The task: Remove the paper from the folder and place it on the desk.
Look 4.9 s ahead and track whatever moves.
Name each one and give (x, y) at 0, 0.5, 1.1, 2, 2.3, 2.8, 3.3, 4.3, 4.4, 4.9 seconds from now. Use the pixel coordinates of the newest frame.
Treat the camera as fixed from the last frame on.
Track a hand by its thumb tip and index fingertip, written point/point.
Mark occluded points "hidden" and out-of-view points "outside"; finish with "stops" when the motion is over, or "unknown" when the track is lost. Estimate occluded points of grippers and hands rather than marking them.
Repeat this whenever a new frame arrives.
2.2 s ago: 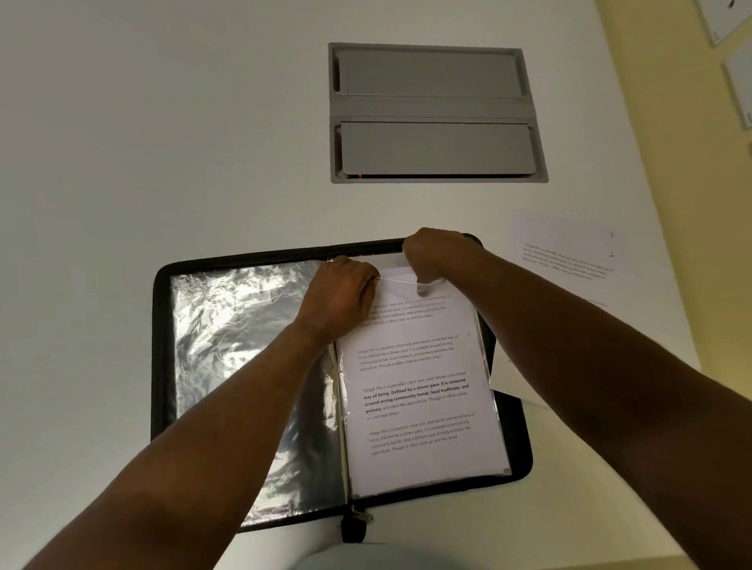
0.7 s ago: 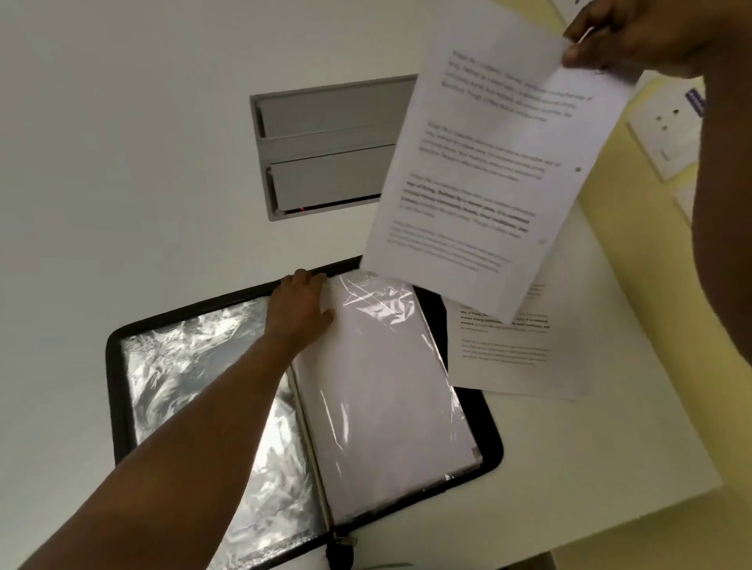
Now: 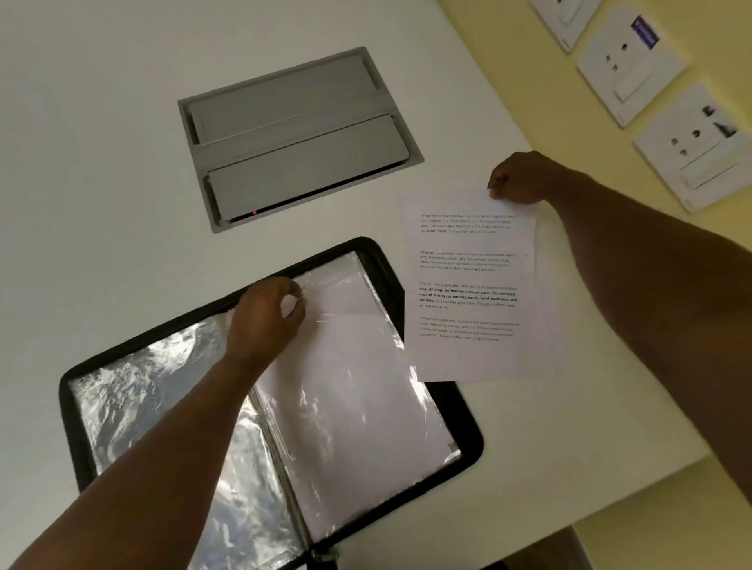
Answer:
printed paper sheet: (470, 282) (467, 260) stops
printed paper sheet: hidden hidden (346, 370) (346, 370) (349, 375) (345, 372) (204, 470) (231, 451) stops
clear plastic sleeve: (353, 388) (347, 396) (209, 460) (195, 471) (195, 471) (195, 471) hidden hidden hidden hidden
clear plastic sleeve: hidden hidden (345, 371) (345, 371) (348, 375) (344, 372) (200, 472) (226, 446) stops
left hand: (301, 300)/(298, 294) (267, 310)/(276, 303) (96, 392)/(169, 379) (208, 448)/(181, 410) (217, 466)/(192, 422) (217, 478)/(195, 438) (56, 480)/(150, 446) (93, 420)/(99, 413) (90, 412)/(97, 403) (93, 412)/(100, 398)
right hand: (493, 192)/(492, 191) (361, 297)/(364, 301) (155, 499)/(168, 451) (362, 455)/(401, 413) (358, 455)/(395, 414) (366, 460)/(384, 425) outside/(166, 560) (187, 401)/(185, 378) (174, 382)/(171, 357) (143, 358)/(146, 349)

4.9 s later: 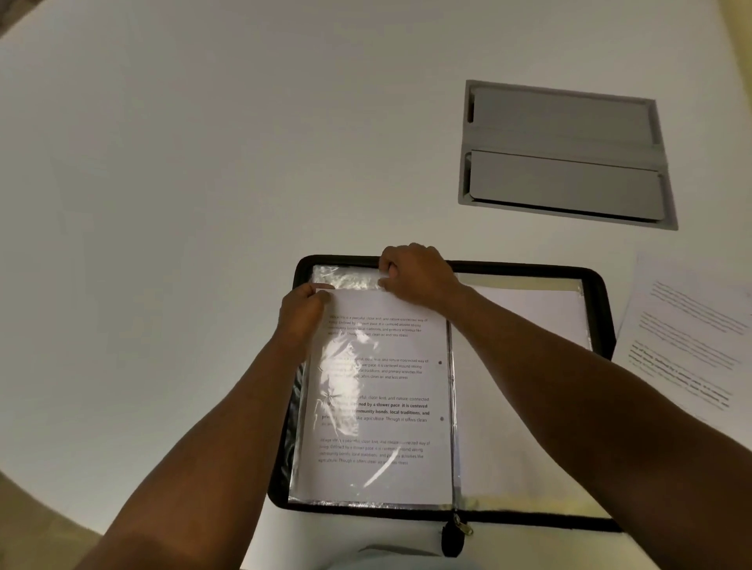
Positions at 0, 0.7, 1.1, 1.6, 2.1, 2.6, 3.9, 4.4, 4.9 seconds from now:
left hand: (324, 299)/(335, 291) (331, 289)/(336, 294) (327, 291)/(331, 298) (342, 298)/(322, 302) (334, 291)/(326, 301) (326, 289)/(327, 298) (330, 292)/(326, 295) (325, 290)/(326, 294) (323, 293)/(323, 294)
right hand: (382, 278)/(384, 271) (372, 267)/(381, 282) (378, 273)/(380, 268) (372, 280)/(372, 267) (373, 288)/(381, 277) (379, 297)/(386, 285) (396, 285)/(382, 295) (367, 295)/(370, 296) (361, 299)/(362, 290)

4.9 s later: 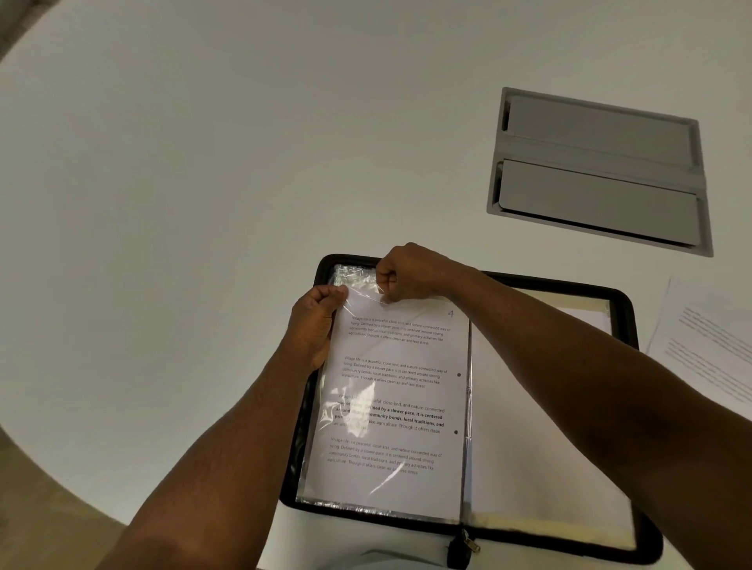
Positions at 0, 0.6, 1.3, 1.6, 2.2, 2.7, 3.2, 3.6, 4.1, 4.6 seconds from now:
printed paper sheet: (390, 400) (412, 250) (662, 181) (742, 297) (716, 393) (689, 394) (726, 402) stops
printed paper sheet: (531, 433) (531, 433) (531, 433) (531, 433) (531, 433) (531, 433) (531, 433) (531, 433) (539, 411) (543, 412)
clear plastic sleeve: (531, 433) (531, 433) (531, 433) (531, 433) (531, 433) (531, 433) (531, 433) (531, 433) (539, 411) (543, 412)
left hand: (346, 293)/(346, 295) (350, 321)/(357, 302) (347, 308)/(334, 283) (389, 340)/(373, 306) (466, 384)/(460, 344) (481, 373)/(464, 340) (495, 387)/(461, 339) (471, 408)/(455, 360) (466, 421)/(453, 368) (464, 420)/(455, 369)
right hand: (384, 303)/(386, 294) (409, 147)/(412, 143) outside outside outside (726, 295)/(717, 290) (665, 333)/(665, 326) (594, 390)/(617, 381) (593, 394)/(601, 394) (610, 402)/(619, 402)

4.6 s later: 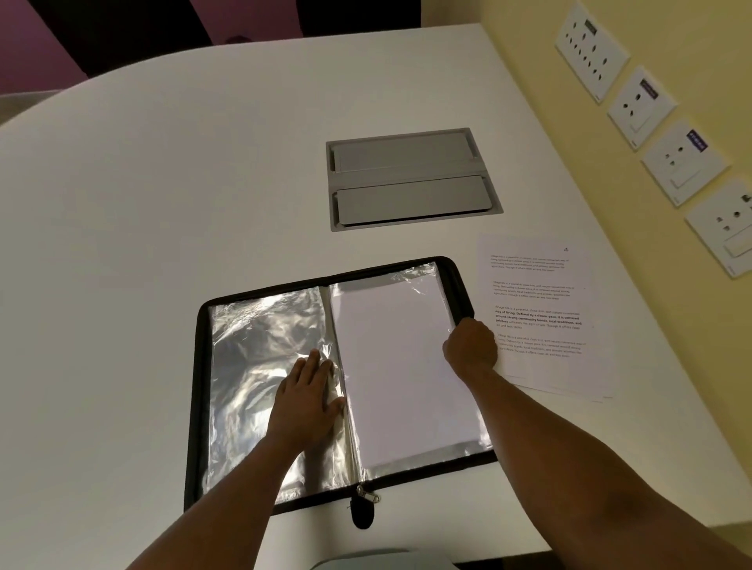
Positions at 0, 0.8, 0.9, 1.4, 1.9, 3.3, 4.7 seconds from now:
printed paper sheet: (403, 364) (330, 365) (303, 374) (271, 393) (292, 362) (274, 393) (275, 389)
clear plastic sleeve: (403, 364) (330, 365) (303, 376) (271, 395) (292, 364) (274, 393) (279, 393)
left hand: (341, 394)/(326, 355) (283, 303)/(322, 313) (257, 305)/(302, 313) (238, 356)/(232, 365) (282, 282)/(312, 304) (223, 358)/(228, 342) (234, 334)/(229, 339)
right hand: (454, 339)/(463, 337) (333, 301)/(323, 313) (304, 317)/(291, 329) (299, 357)/(298, 361) (295, 286)/(310, 294) (334, 296)/(328, 292) (257, 302)/(265, 298)

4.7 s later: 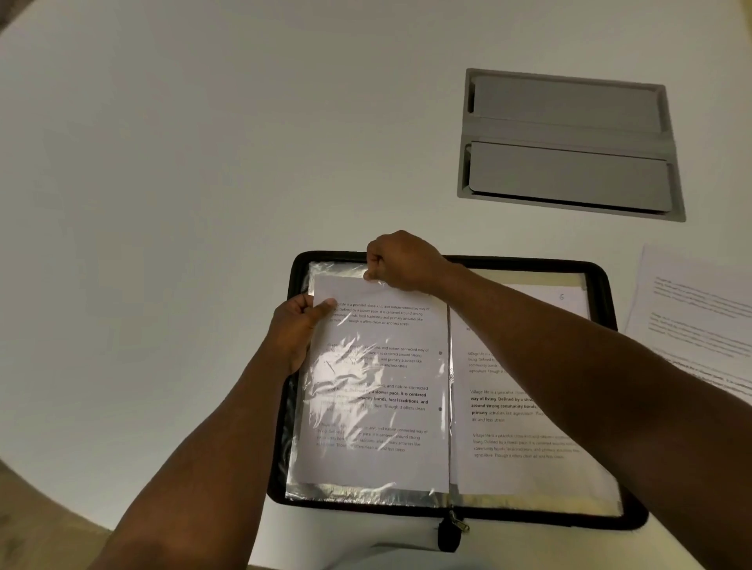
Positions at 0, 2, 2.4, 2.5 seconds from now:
printed paper sheet: (376, 382) (383, 254) hidden hidden
right hand: (367, 273)/(377, 271) (379, 156)/(377, 158) unknown

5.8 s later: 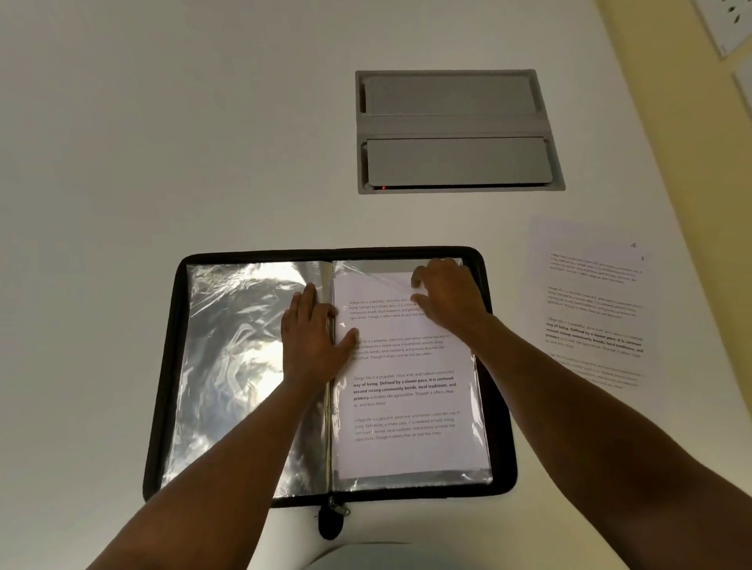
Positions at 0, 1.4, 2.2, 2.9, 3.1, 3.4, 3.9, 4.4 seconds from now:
printed paper sheet: (405, 370) (406, 374) (405, 373) (406, 379) (402, 330) (400, 239) hidden hidden
left hand: (354, 330)/(333, 314) (368, 317)/(373, 305) (378, 303)/(379, 287) (387, 302)/(392, 280) (390, 300)/(393, 276) (405, 304)/(409, 273) unknown
right hand: (410, 296)/(415, 281) (408, 293)/(403, 266) (430, 264)/(426, 260) (427, 286)/(433, 278) (422, 230)/(424, 223) (434, 138)/(434, 141) unknown

